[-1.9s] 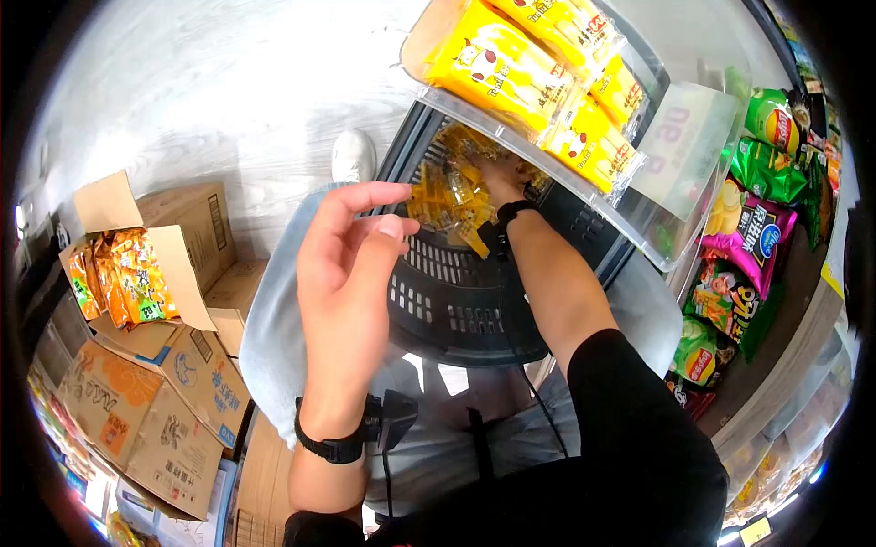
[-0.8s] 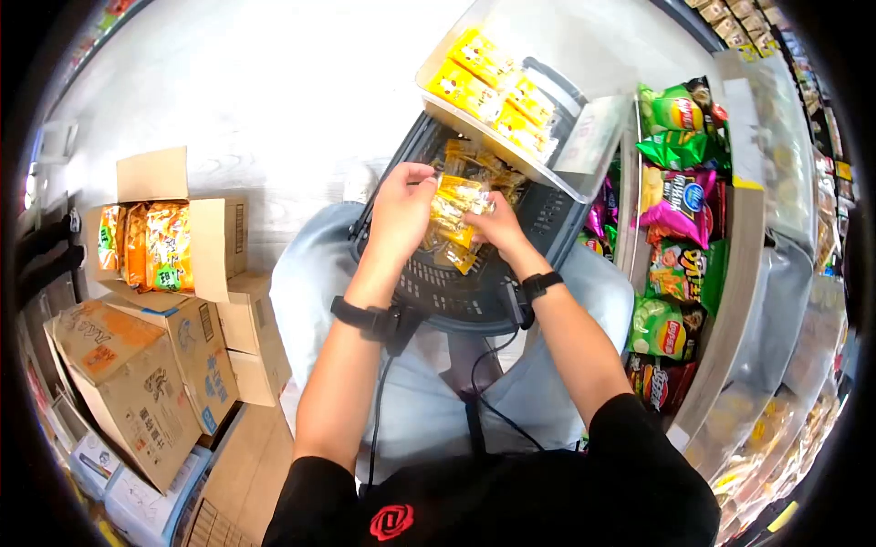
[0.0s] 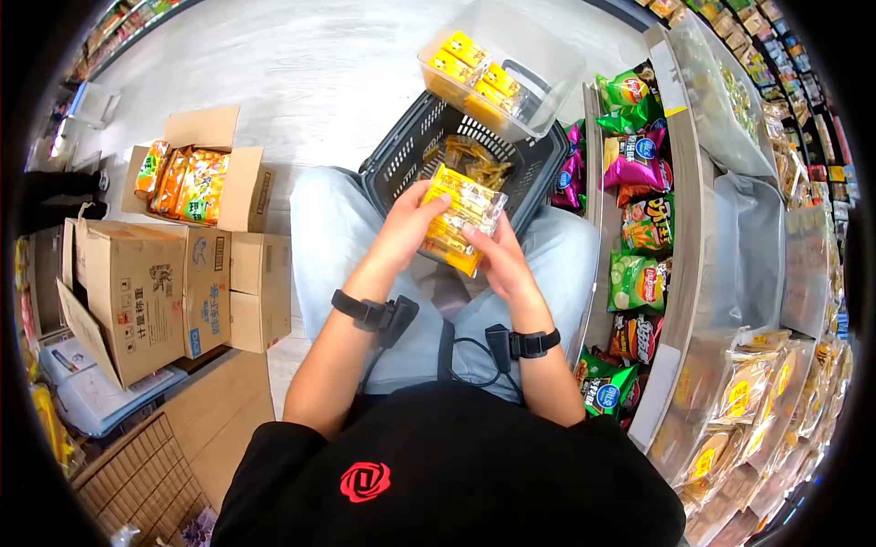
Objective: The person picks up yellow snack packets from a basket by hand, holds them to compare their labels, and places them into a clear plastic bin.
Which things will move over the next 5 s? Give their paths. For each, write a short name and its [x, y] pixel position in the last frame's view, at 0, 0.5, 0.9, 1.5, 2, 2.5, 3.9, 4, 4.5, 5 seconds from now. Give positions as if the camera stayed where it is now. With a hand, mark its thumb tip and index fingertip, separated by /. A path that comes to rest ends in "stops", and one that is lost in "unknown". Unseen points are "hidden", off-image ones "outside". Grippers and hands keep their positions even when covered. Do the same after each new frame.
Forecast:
bunch of yellow snack packets: [461, 216] [484, 204] [485, 193] [453, 212] [445, 205] [446, 206] [441, 203] [442, 206] [434, 203] [438, 192]
yellow snack packet: hidden hidden hidden [464, 182] [491, 197] [521, 199] [504, 210] [512, 209] [498, 218] [486, 222]
left hand: [447, 192]/[452, 184] [465, 208]/[451, 190] [465, 191]/[469, 174] [450, 193]/[445, 174] [464, 203]/[443, 172] [443, 195]/[430, 164] [436, 195]/[433, 164] [432, 194]/[431, 163] [420, 196]/[427, 161] [427, 201]/[426, 165]
right hand: [468, 224]/[473, 197] [498, 211]/[504, 187] [509, 201]/[510, 183] [491, 222]/[491, 192] [480, 218]/[500, 188] [496, 216]/[510, 191] [504, 215]/[496, 201] [518, 214]/[505, 195] [508, 223]/[495, 205] [499, 227]/[491, 211]

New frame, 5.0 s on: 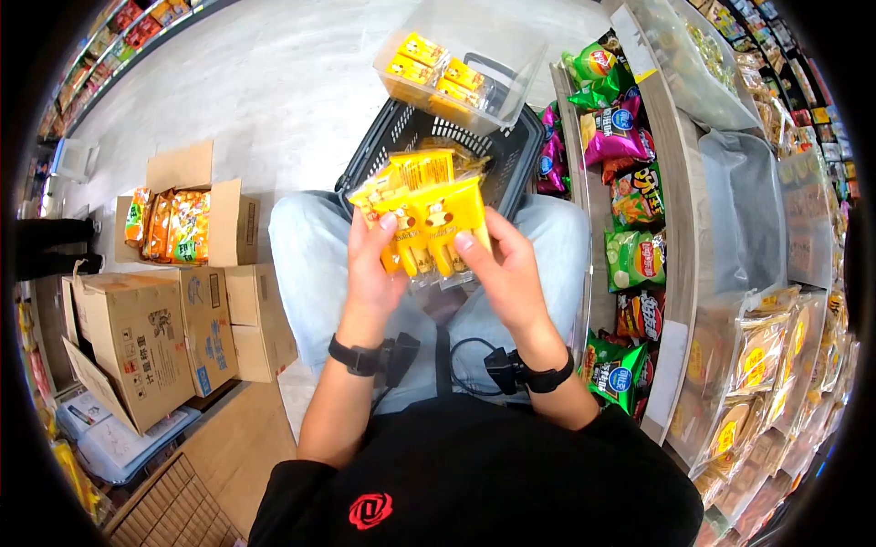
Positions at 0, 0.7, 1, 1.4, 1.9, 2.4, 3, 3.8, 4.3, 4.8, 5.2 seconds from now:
bunch of yellow snack packets: [401, 202] [399, 149] [390, 141] [385, 141] [386, 143] [401, 142] [475, 178] [479, 214] [475, 219] stops
yellow snack packet: [453, 226] [455, 148] [480, 66] [454, 79] [453, 84] stops
left hand: [390, 213]/[387, 177] [402, 150]/[393, 130] [388, 141]/[382, 128] [385, 140]/[377, 129] [384, 142]/[378, 131] [386, 137]/[392, 129] [303, 163]/[389, 113] outside outside [516, 530]/[391, 479] [386, 510]/[463, 501]
right hand: [466, 229]/[457, 213] [466, 141]/[454, 127] [485, 68]/[487, 61] [469, 75]/[460, 71] [463, 77]/[458, 68] [401, 148]/[425, 101] [487, 176]/[508, 138] [493, 212]/[513, 182] [488, 215]/[507, 186] stops

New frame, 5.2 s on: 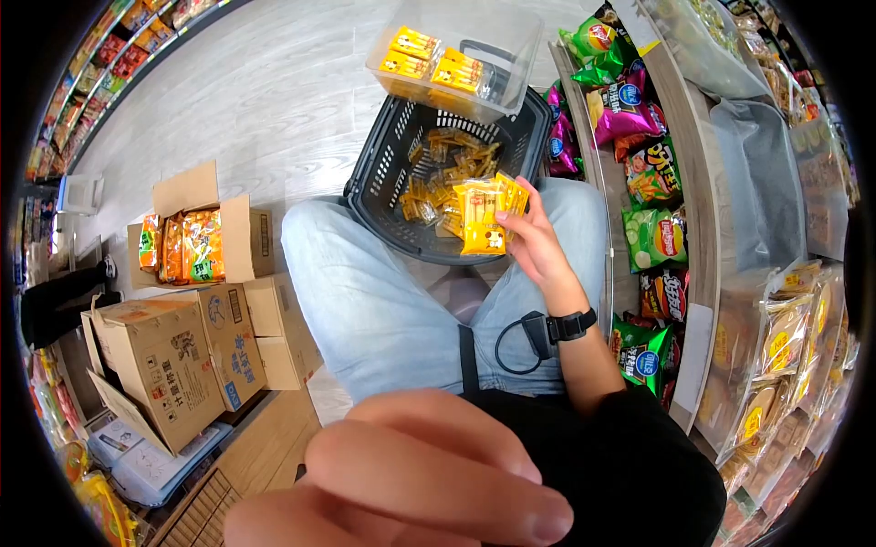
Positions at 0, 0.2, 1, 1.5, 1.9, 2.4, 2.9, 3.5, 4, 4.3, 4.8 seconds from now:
left hand: [408, 543]/outside [497, 533]/outside [425, 253]/[430, 204] [484, 362]/[473, 313] unknown

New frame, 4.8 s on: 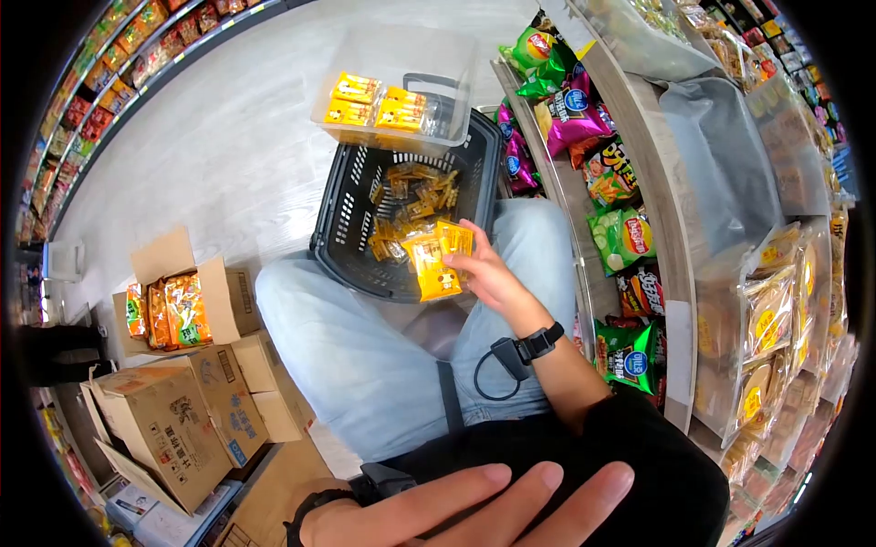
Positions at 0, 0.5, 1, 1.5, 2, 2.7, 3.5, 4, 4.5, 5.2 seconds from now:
left hand: [568, 536]/[576, 497] [425, 312]/[430, 264] [606, 426]/[610, 383] [610, 488]/[626, 437] outside/[513, 544] [411, 305]/[419, 269] outside/[647, 536] outside/[659, 510] [638, 485]/[641, 439] [447, 251]/[453, 246]

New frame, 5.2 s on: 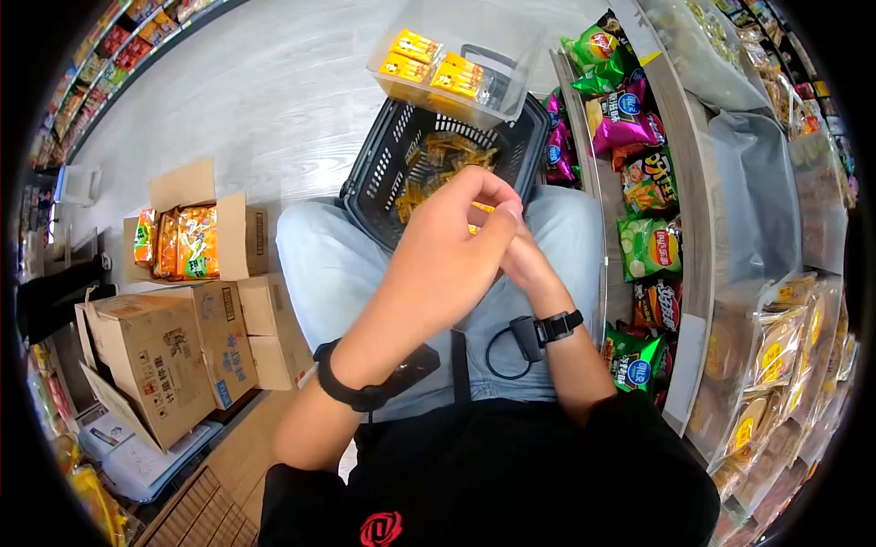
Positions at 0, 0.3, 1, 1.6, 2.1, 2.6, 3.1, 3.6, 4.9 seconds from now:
bunch of yellow snack packets: [482, 216] [485, 233] [472, 230] stops
left hand: [509, 208]/[513, 206] [514, 206]/[517, 198] [211, 262]/[350, 95] unknown

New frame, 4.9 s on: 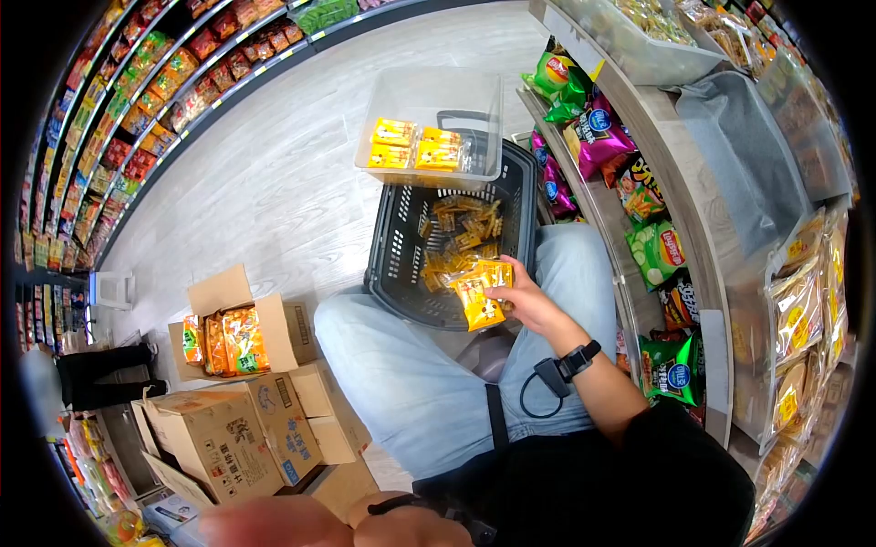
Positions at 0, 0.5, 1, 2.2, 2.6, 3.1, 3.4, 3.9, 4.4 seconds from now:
bunch of yellow snack packets: [482, 294] [482, 291] [477, 281] [447, 275] [456, 274] [454, 274] [443, 282] [435, 283] [447, 279]
left hand: outside [362, 269]/[388, 254] [468, 287]/[470, 275] [446, 279]/[444, 265] [445, 280]/[446, 268] [428, 277]/[439, 261] [415, 282]/[429, 263] [412, 285]/[422, 261] [430, 278]/[431, 264]
right hand: [487, 288]/[498, 256] [488, 286]/[499, 254] [481, 279]/[499, 244] [460, 282]/[475, 272] [470, 285]/[477, 256] [464, 288]/[470, 260] [454, 301]/[460, 269] [450, 302]/[452, 272] [464, 284]/[470, 264]

